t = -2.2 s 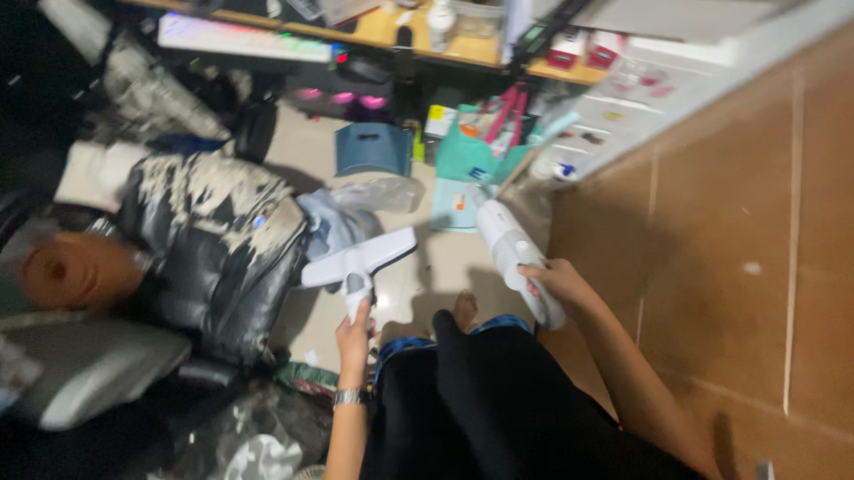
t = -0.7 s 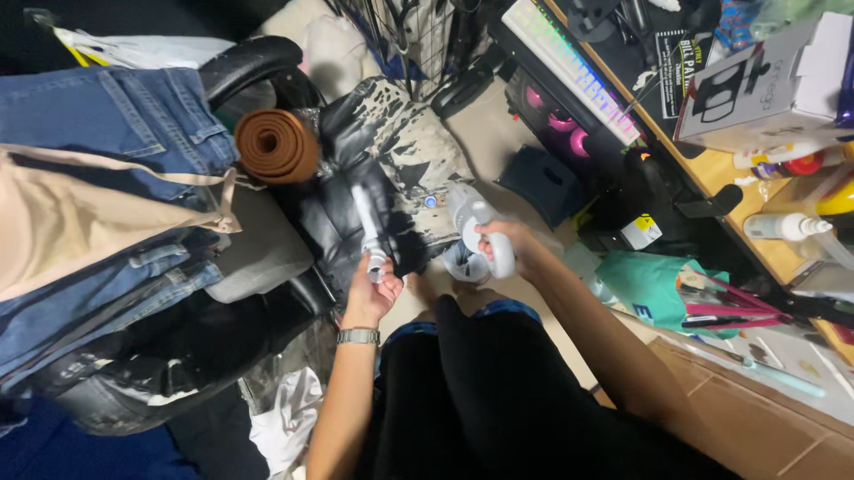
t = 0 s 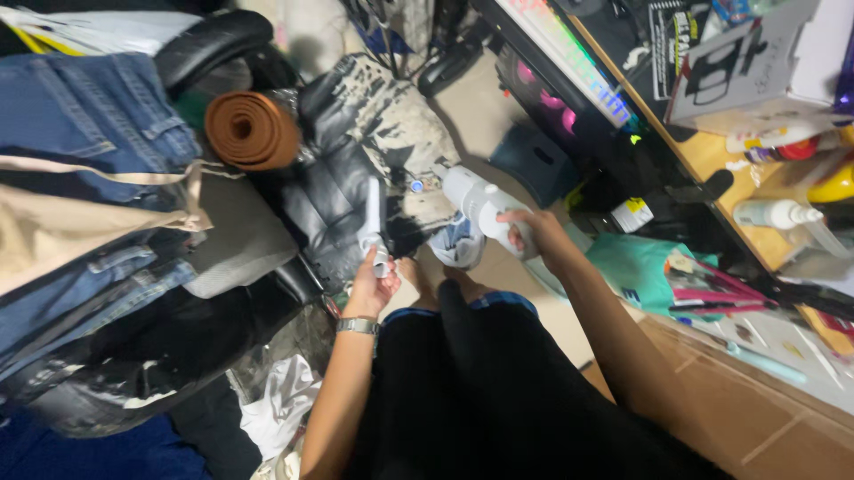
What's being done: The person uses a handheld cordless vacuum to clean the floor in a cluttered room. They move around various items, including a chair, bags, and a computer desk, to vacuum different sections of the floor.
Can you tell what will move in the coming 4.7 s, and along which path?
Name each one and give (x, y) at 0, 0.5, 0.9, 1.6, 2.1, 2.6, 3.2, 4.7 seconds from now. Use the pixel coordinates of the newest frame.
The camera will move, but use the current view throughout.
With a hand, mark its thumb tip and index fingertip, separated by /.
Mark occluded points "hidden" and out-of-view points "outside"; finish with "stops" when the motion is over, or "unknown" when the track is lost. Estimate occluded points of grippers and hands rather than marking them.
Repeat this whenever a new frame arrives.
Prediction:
white handheld vacuum body: (486, 208) (470, 183) (477, 171) (459, 233) (319, 245) (303, 220) (300, 227) (300, 227)
white vacuum floor nozzle: (374, 227) (382, 204) (401, 157) (362, 234) (308, 285) (319, 296) (312, 227) (300, 201)
left hand: (371, 246)/(388, 258) (388, 229)/(400, 241) (412, 202)/(422, 212) (369, 262)/(379, 274) (314, 306)/(331, 309) (314, 326)/(333, 327) (292, 222)/(303, 228) (441, 269)/(428, 257)
right hand: (508, 217)/(503, 229) (476, 198)/(468, 191) (478, 171)/(471, 164) (476, 274)/(482, 273) (371, 290)/(371, 283) (352, 281)/(348, 263) (383, 252)/(382, 242) (499, 249)/(503, 239)

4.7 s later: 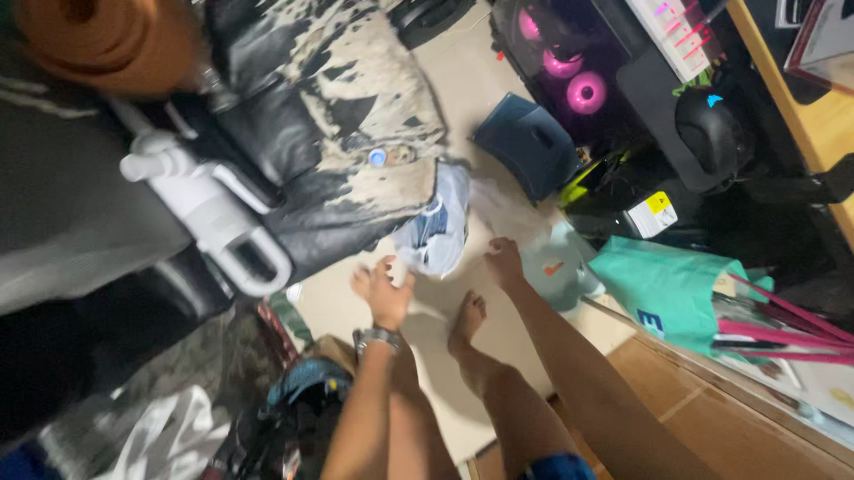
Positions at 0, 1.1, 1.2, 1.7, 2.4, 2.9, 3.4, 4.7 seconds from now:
patterned gift bag with blue handles: (434, 224) (434, 224) (434, 224) (413, 260) (407, 271) (402, 269) (418, 262) (294, 388)
clear plastic bag: (504, 213) (518, 177) (527, 181) (493, 211) (440, 216) (439, 213) (462, 216) (221, 347)
left hand: (407, 276)/(391, 257) (448, 217)/(435, 202) (451, 227)/(440, 223) (486, 220)/(490, 215) (425, 275)/(413, 256) (436, 271)/(425, 270) (453, 322)/(444, 313) (253, 357)/(260, 355)
right hand: (486, 251)/(491, 238) (432, 206)/(424, 196) (432, 203)/(433, 197) (420, 244)/(411, 229) (434, 256)/(431, 242) (430, 256)/(431, 244) (481, 239)/(476, 231) (339, 303)/(334, 305)

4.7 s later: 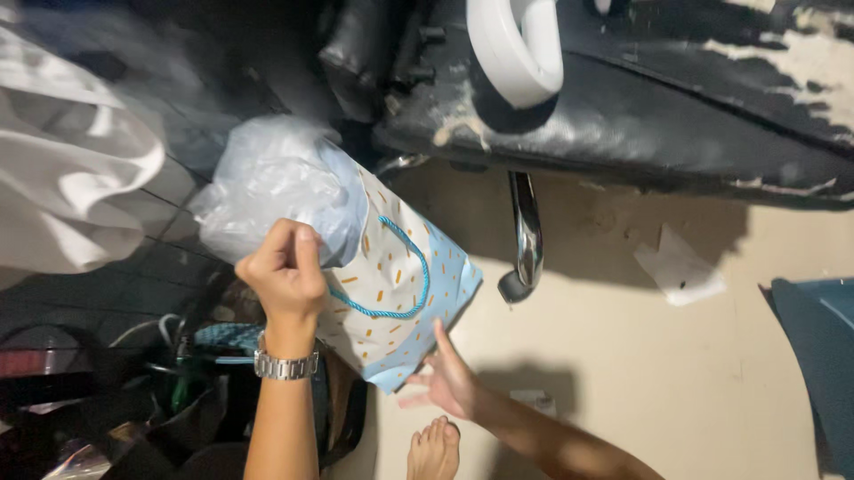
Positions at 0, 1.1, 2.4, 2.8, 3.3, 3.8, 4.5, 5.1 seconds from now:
patterned gift bag with blue handles: (380, 280) (377, 247) stops
clear plastic bag: (267, 187) hidden hidden hidden hidden hidden hidden (241, 156)
dark blue plastic container: (817, 367) (817, 367) (658, 297) (571, 215) (596, 255) stops
white paper scrap: (678, 267) (678, 267) (678, 267) (678, 267) (678, 267) (623, 328) stops
left hand: (298, 229)/(308, 243) (574, 306)/(574, 284) (637, 355)/(618, 307) (628, 314)/(592, 254) (593, 311)/(591, 266) (714, 406)/(727, 402) outside outside
right hand: (444, 314)/(418, 320) (749, 325)/(747, 317) (743, 325)/(713, 320) (604, 235)/(598, 229) (658, 300)/(680, 280) outside outside outside

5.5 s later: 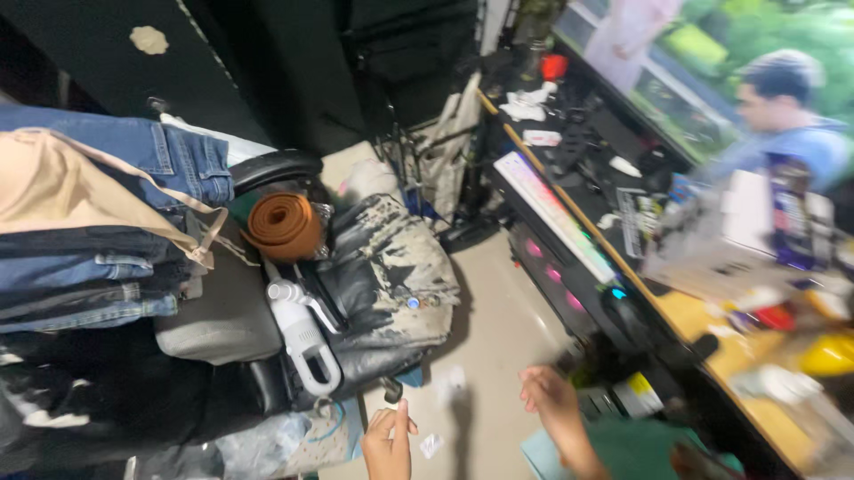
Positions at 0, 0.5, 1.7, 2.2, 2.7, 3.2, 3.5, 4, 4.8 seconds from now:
left hand: (406, 404)/(408, 412) (401, 444)/(401, 427) (311, 449)/outside outside outside outside outside outside outside
right hand: (526, 377)/(525, 379) (639, 451)/(623, 454) outside (576, 397)/(568, 395) (458, 421)/(448, 417) outside outside outside outside

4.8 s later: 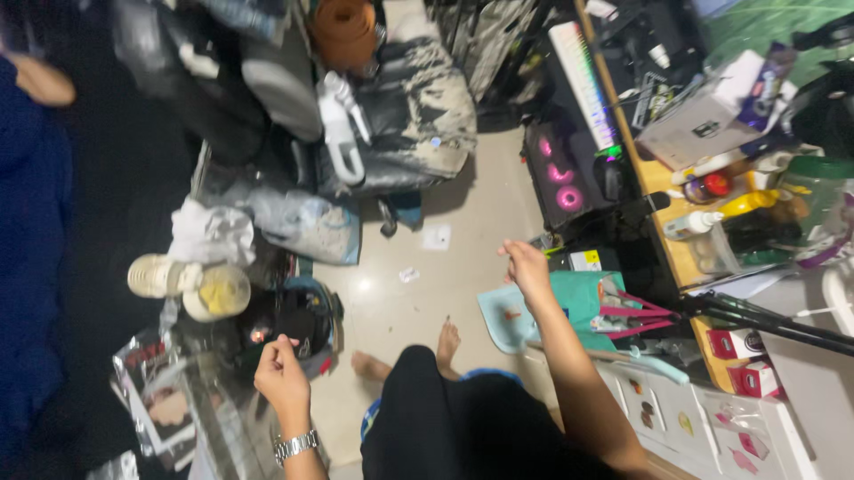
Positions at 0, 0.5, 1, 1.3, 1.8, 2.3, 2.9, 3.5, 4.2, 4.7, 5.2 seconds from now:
left hand: (282, 334)/(294, 342) (329, 286)/(324, 273) (374, 237)/(367, 230) (334, 185)/(330, 182) (345, 46)/(350, 55) (392, 15)/(393, 11) (409, 21)/(407, 24) (345, 113)/(353, 127) (301, 267)/(302, 267) (289, 262)/(290, 262) (272, 256)/(274, 261)
right hand: (507, 242)/(500, 252) (549, 234)/(561, 217) (548, 191)/(546, 192) (527, 132)/(521, 139) (513, 63)/(503, 68) outside outside (492, 46)/(485, 48) (401, 145)/(398, 152) (344, 230)/(350, 229) (356, 233)/(358, 227)

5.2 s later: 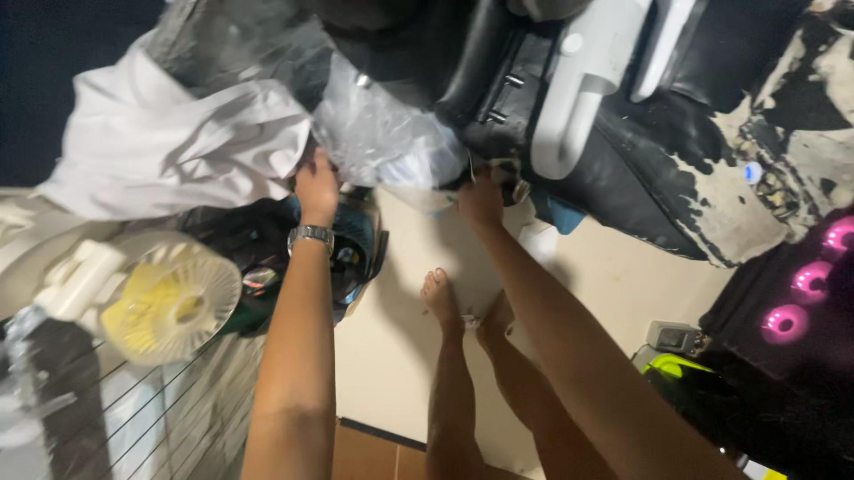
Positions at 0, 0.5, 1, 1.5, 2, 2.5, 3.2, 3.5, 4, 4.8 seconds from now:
patterned gift bag with blue handles: (420, 167) (470, 217) (460, 208) (489, 228) (599, 362) hidden hidden hidden hidden outside
clear plastic bag: (363, 127) (407, 128) (396, 123) (419, 131) (533, 242) hidden hidden hidden hidden hidden
left hand: (325, 154)/(325, 159) (428, 185)/(408, 162) (390, 200)/(384, 195) (388, 225)/(377, 232) (453, 366)/(457, 361) unknown
right hand: (471, 184)/(478, 173) (491, 276)/(516, 258) (506, 275)/(510, 275) (549, 298)/(542, 308) (583, 403)/(587, 401) outside unknown

